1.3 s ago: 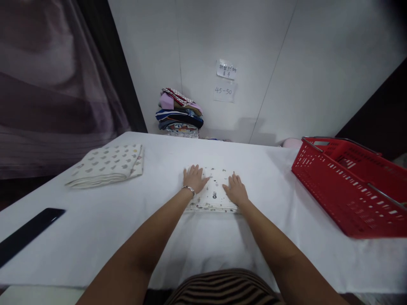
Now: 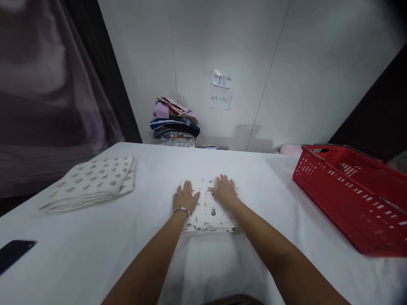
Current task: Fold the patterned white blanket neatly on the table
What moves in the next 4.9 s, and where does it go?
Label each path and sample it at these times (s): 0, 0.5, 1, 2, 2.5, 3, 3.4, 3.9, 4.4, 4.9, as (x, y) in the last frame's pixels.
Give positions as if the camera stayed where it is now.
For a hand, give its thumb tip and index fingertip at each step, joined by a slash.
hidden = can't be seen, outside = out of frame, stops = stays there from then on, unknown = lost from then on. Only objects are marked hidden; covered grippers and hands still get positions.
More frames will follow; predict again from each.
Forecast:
left hand: (198, 193)/(190, 183) (198, 193)/(191, 183) (202, 207)/(197, 194) (193, 227)/(196, 224) (192, 227)/(194, 228) (190, 229)/(194, 227) (187, 228)/(194, 225) (186, 232)/(192, 229) (188, 233)/(190, 230) (187, 235)/(192, 227)
right hand: (212, 189)/(218, 179) (222, 197)/(226, 186) (222, 206)/(224, 197) (213, 225)/(209, 226) (214, 226)/(212, 229) (215, 226)/(211, 226) (214, 228)/(212, 226) (214, 228)/(211, 228) (229, 229)/(222, 225) (245, 231)/(239, 222)

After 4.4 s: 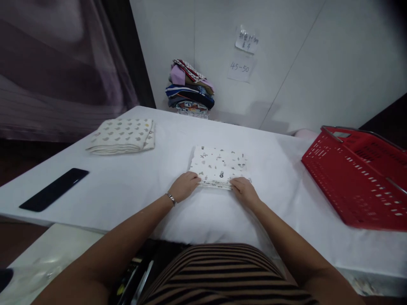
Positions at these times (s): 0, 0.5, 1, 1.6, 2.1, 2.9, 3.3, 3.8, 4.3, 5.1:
left hand: (199, 183)/(200, 183) (198, 185)/(202, 181) (197, 183)/(202, 181) (196, 184)/(202, 179) (197, 185)/(202, 180) (204, 185)/(206, 178) (217, 183)/(218, 180) (217, 182)/(218, 180) (232, 185)/(232, 188) (236, 186)/(235, 188)
right hand: (233, 186)/(228, 183) (246, 190)/(242, 183) (249, 189)/(243, 184) (253, 187)/(253, 181) (249, 181)/(251, 175) (251, 183)/(251, 179) (240, 186)/(236, 182) (239, 185)/(236, 183) (239, 183)/(236, 184) (240, 186)/(235, 182)

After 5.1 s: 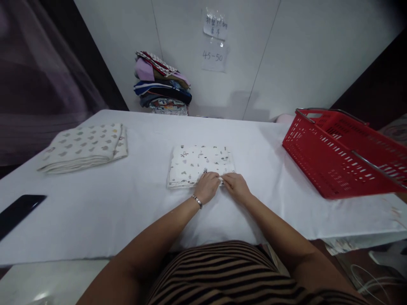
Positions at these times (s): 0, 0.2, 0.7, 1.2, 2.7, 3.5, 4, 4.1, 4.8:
left hand: (219, 182)/(220, 184) (218, 180)/(219, 183) (217, 184)/(219, 183) (194, 185)/(196, 182) (195, 183)/(195, 180) (196, 184)/(198, 184) (196, 181)/(197, 183) (196, 181)/(196, 183) (196, 186)/(201, 181)

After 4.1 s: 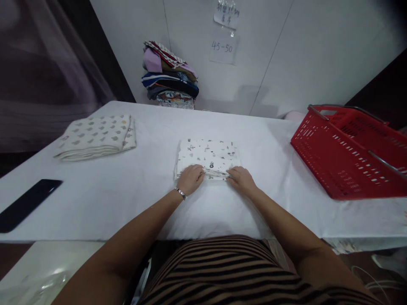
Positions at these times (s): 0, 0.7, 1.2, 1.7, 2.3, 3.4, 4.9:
left hand: (202, 175)/(202, 176) (202, 180)/(207, 175) (205, 176)/(208, 170) (207, 176)/(207, 173) (199, 174)/(206, 170) (180, 179)/(191, 172) (185, 173)/(186, 177)
right hand: (228, 178)/(226, 172) (230, 177)/(226, 172) (227, 181)/(226, 172) (229, 177)/(226, 172) (229, 176)/(226, 172) (236, 180)/(228, 176) (236, 181)/(229, 175)

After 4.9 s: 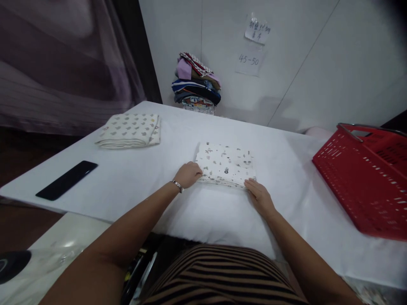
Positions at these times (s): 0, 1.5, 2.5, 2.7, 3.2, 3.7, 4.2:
left hand: (202, 174)/(201, 178) (224, 181)/(224, 169) (197, 171)/(191, 177) (196, 172)/(190, 177) (193, 175)/(189, 178) (210, 167)/(210, 156) (214, 167)/(210, 159)
right hand: (250, 190)/(244, 183) (223, 173)/(222, 164) (239, 167)/(240, 160) (239, 167)/(240, 160) (239, 167)/(240, 161) stops

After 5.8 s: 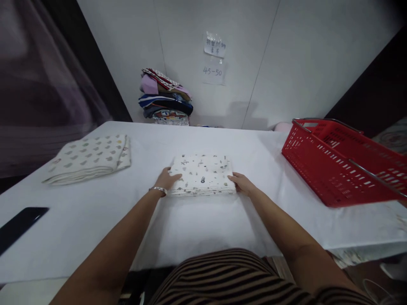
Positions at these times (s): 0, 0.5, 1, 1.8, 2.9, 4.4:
folded white blanket with small printed pattern: (201, 175) (195, 174) stops
left hand: (181, 175)/(171, 169) (187, 177)/(183, 170) (218, 192)/(219, 188) (216, 197)/(221, 190) (159, 193)/(158, 190) (158, 195)/(158, 192)
right hand: (226, 176)/(226, 175) (225, 183)/(220, 185) (224, 191)/(221, 187) (220, 188)/(224, 180) (199, 189)/(197, 190) (164, 192)/(166, 192)

